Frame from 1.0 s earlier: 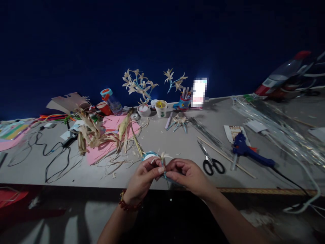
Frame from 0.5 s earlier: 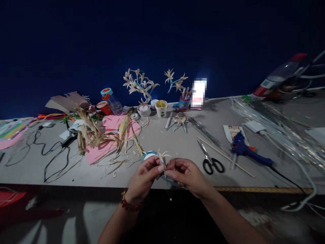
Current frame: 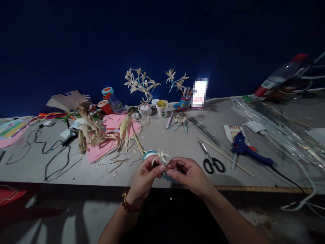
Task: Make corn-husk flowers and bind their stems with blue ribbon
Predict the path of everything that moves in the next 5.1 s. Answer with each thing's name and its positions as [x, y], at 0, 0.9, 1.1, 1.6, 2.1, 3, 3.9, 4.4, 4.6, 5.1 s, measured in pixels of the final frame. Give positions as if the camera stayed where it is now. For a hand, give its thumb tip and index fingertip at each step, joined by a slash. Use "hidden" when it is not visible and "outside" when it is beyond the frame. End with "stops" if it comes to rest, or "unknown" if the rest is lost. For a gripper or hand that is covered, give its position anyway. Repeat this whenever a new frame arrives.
right hand: [167, 171]/[168, 172] [167, 168]/[169, 170] [167, 168]/[168, 170] [166, 170]/[171, 171] [166, 170]/[172, 171] [165, 171]/[172, 171] [167, 170]/[172, 169] [169, 168]/[172, 167] [170, 167]/[174, 169] [169, 168]/[172, 171]

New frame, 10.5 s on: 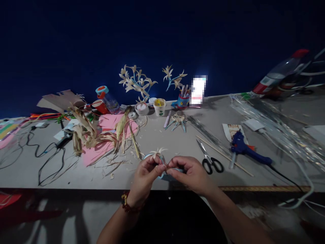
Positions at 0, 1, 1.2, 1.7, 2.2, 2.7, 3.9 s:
light blue ribbon on spool: [149, 157] [148, 157] [148, 158] [149, 158] [151, 158] [150, 157] [153, 170]

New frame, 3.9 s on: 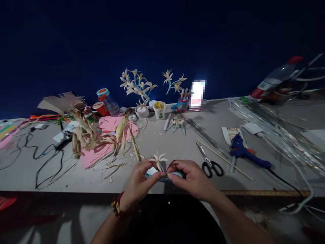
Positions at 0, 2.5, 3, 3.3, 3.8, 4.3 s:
corn-husk flower with stem: [159, 163] hidden hidden [146, 163] [147, 169] [147, 170]
light blue ribbon on spool: [153, 173] hidden hidden [158, 172] [161, 173] [161, 173]
blue hot glue gun: [245, 153] [267, 142] [298, 161] [261, 174] [202, 196] [199, 195]
right hand: [169, 174]/[169, 177] [259, 150]/[255, 142] [262, 164]/[252, 159] unknown

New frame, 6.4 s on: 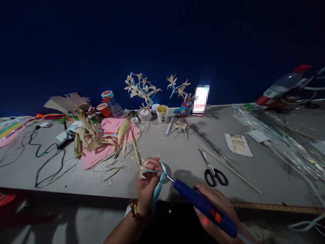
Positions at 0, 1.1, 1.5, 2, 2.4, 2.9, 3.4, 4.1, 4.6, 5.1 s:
corn-husk flower with stem: [146, 170] [146, 169] [147, 168] [149, 164] [145, 163] [149, 164] [149, 170] [149, 176] [161, 172] [161, 173]
light blue ribbon on spool: [162, 177] [162, 175] [162, 175] [162, 175] [161, 172] [163, 172] [166, 175] [166, 176] [175, 181] [175, 179]
blue hot glue gun: [204, 205] [203, 202] [203, 201] [202, 204] [207, 200] [267, 169] [269, 173] stops
left hand: [159, 173]/[159, 173] [158, 170]/[156, 170] [159, 170]/[157, 168] [159, 169]/[156, 167] [153, 167]/[150, 164] [158, 166]/[156, 164] [161, 169]/[160, 170] [159, 173]/[161, 176] [171, 185]/[169, 185] [170, 185]/[169, 183]
right hand: [200, 211]/[193, 189] [200, 212]/[192, 192] [200, 210]/[192, 189] [199, 207]/[195, 189] [204, 202]/[200, 187] [278, 178]/[269, 166] [240, 183]/[240, 187] [177, 190]/[185, 195] [186, 181]/[188, 183] [188, 182]/[184, 187]

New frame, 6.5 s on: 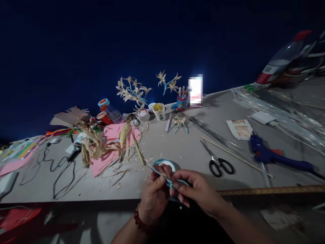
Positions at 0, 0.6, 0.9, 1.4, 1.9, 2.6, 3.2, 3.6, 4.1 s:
corn-husk flower with stem: [156, 171] [148, 174] [147, 175] [151, 175] [153, 180] [156, 181] [157, 182] [156, 179] [148, 168]
light blue ribbon on spool: [167, 169] [167, 175] [167, 176] [167, 174] [171, 178] [174, 176] [175, 178] [174, 179] [170, 177]
left hand: [164, 176]/[162, 176] [160, 173]/[158, 174] [159, 174]/[157, 174] [165, 176]/[162, 177] [166, 179]/[167, 182] [170, 181]/[171, 183] [174, 185]/[173, 186] [172, 181]/[171, 184] [160, 171]/[159, 172]
right hand: [173, 184]/[169, 183] [173, 189]/[168, 183] [184, 189]/[175, 186] [177, 181]/[172, 187] [180, 182]/[178, 183] [181, 177]/[183, 179] [179, 176]/[182, 181] [174, 178]/[177, 183] [183, 180]/[174, 162]

